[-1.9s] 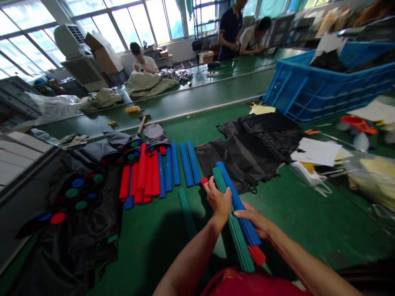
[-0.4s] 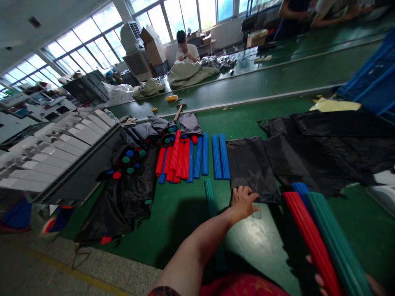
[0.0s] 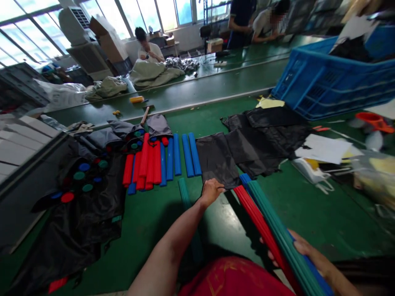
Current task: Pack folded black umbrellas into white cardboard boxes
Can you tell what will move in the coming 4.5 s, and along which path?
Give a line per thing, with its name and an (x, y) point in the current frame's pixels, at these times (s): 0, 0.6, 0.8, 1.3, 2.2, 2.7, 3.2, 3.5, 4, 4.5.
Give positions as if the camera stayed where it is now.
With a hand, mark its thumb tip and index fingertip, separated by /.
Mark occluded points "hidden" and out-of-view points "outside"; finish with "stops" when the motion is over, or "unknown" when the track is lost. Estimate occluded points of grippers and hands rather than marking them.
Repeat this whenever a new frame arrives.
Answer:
bundle of red, green and blue ribbed bars: (278, 234) (268, 237) (268, 237) (266, 234) (260, 225) (257, 224) (259, 218) (243, 186) (223, 181) (232, 147)
black drawstring bag: (217, 160) (219, 160) (219, 159) (220, 159) (228, 163) (227, 171) (225, 174) (221, 166) (215, 156) (224, 159)
left hand: (223, 189)/(223, 187) (224, 181)/(224, 183) (232, 182)/(232, 184) (233, 189)/(233, 192) (226, 194)/(229, 193) (238, 202)/(240, 203) (235, 197)/(234, 201) (220, 172)/(218, 174) (206, 169)/(205, 172) (202, 138)/(200, 140)
right hand: (295, 243)/(271, 232) (278, 240)/(254, 221) (273, 237)/(253, 216) (267, 226)/(250, 211) (261, 214)/(248, 209) (249, 205)/(244, 206) (257, 194)/(246, 200) (256, 171)/(238, 183) (234, 171)/(243, 167) (234, 151)/(238, 158)

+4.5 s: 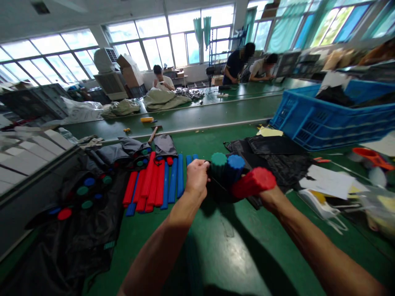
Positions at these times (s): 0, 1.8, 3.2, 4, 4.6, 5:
bundle of red, green and blue ribbed bars: (238, 174) (233, 173) hidden (201, 154) stops
black drawstring bag: (230, 185) (235, 198) (211, 149) (206, 137) stops
green ribbed bar: (193, 259) (193, 259) (193, 259) (193, 259) (184, 257) (192, 246)
left hand: (210, 164)/(207, 165) (208, 163)/(207, 168) (207, 169)/(207, 168) (173, 237)/(173, 244) (191, 257)/(185, 250) (200, 242)/(195, 231)
right hand: (240, 178)/(243, 186) (255, 181)/(261, 188) (209, 161)/(209, 163) (215, 225)/(214, 213) (216, 227)/(215, 215) (220, 211)/(219, 207)

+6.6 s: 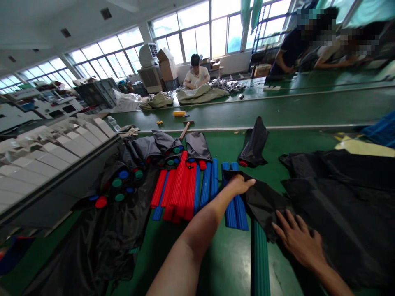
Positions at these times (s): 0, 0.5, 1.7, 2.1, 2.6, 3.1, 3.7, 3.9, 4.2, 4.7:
black drawstring bag: (265, 204) (258, 199) (272, 191) stops
green ribbed bar: (260, 259) (260, 259) (260, 287) outside (282, 285) (280, 285) (277, 286) (288, 287) (288, 283) hidden
blue ribbed bar: (240, 206) (240, 206) (241, 186) (241, 190) (252, 242) (257, 252) (284, 271) (292, 273) (292, 271) (290, 276)
red ribbed bar: hidden hidden (192, 190) (192, 190) (192, 190) (192, 190) (191, 184) (192, 188) (213, 212) (267, 270)
left hand: (254, 180)/(250, 183) (242, 178)/(237, 175) (249, 201)/(238, 195) (250, 217)/(238, 195) (257, 261)/(251, 250) outside/(255, 262) (194, 203)/(192, 191) (195, 200)/(191, 194) (219, 227)/(218, 219) outside/(267, 281)
right hand: (278, 225)/(277, 212) (274, 241)/(270, 222) (247, 263)/(257, 264) (282, 259)/(279, 246) (262, 231)/(255, 228) (247, 237)/(251, 237) (271, 241)/(256, 244) (277, 242)/(256, 241) (277, 239)/(256, 239) (272, 244)/(255, 239)

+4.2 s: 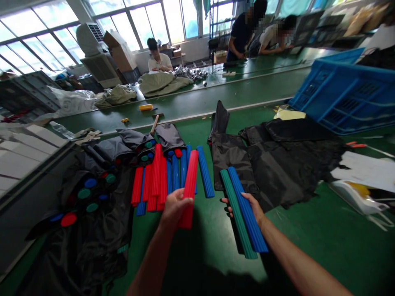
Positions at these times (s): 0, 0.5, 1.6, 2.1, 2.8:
black drawstring bag: (231, 159) (231, 159) (238, 161) (232, 162) (231, 170)
green ribbed bar: (238, 214) hidden (283, 248) (274, 258) (280, 270)
blue ribbed bar: (247, 210) (245, 212) (262, 184) (245, 188) (300, 255)
red ribbed bar: (189, 189) (235, 217) (303, 248) (291, 258) (299, 269)
left hand: (194, 198)/(193, 194) (238, 235)/(234, 224) (234, 192)/(235, 186) (234, 186)/(235, 188) (248, 199)/(247, 204)
right hand: (239, 194)/(225, 199) (236, 198)/(225, 200) (300, 233)/(273, 234) (284, 237)/(261, 229) (273, 225)/(263, 230)

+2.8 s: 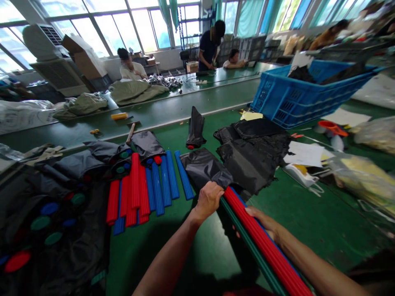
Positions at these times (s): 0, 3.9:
black drawstring bag: (206, 169) (207, 186)
green ribbed bar: (252, 248) (217, 220)
blue ribbed bar: (265, 230) (214, 198)
red ribbed bar: (264, 242) (200, 202)
right hand: (243, 210)/(237, 217) (221, 192)/(225, 193)

